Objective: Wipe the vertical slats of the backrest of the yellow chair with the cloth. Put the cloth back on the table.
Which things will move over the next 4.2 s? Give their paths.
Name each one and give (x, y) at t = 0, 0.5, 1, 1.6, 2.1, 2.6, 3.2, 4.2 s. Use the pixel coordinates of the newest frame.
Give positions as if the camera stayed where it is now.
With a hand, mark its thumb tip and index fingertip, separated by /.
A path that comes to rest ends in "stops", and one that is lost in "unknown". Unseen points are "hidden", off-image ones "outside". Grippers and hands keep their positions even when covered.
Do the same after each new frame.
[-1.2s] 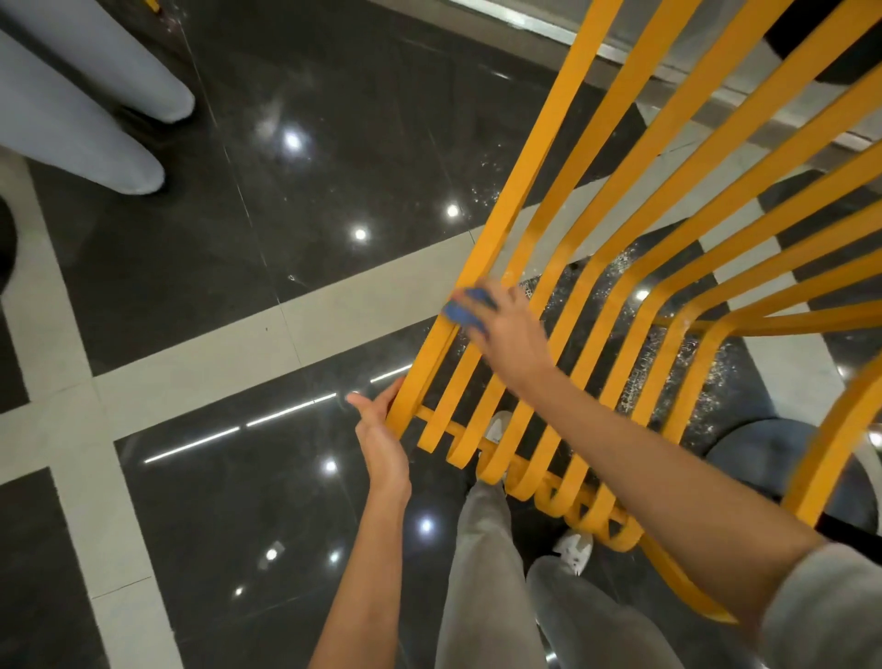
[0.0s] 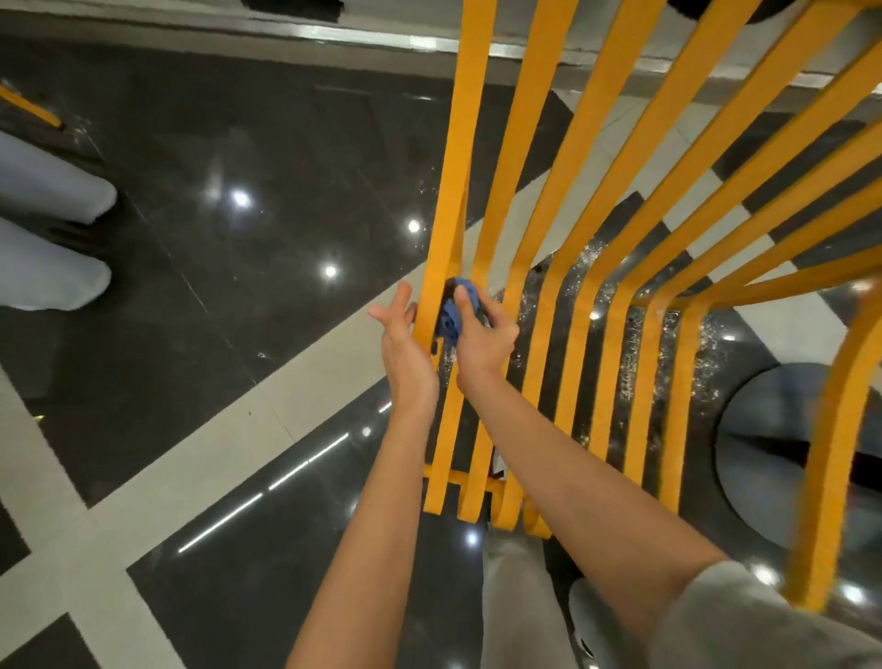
blue cloth: (458, 309) (462, 204) (474, 170) (482, 83) (517, 177) (657, 271) outside outside
left hand: (375, 295)/(409, 280) (386, 222)/(436, 211) (380, 218)/(439, 209) (410, 219)/(437, 204) (467, 204)/(452, 190) (626, 264)/(617, 243) outside outside
right hand: (455, 290)/(463, 288) (468, 183)/(475, 182) (488, 134)/(495, 151) (506, 53)/(501, 84) (533, 141)/(520, 147) (762, 214)/(665, 232) outside outside

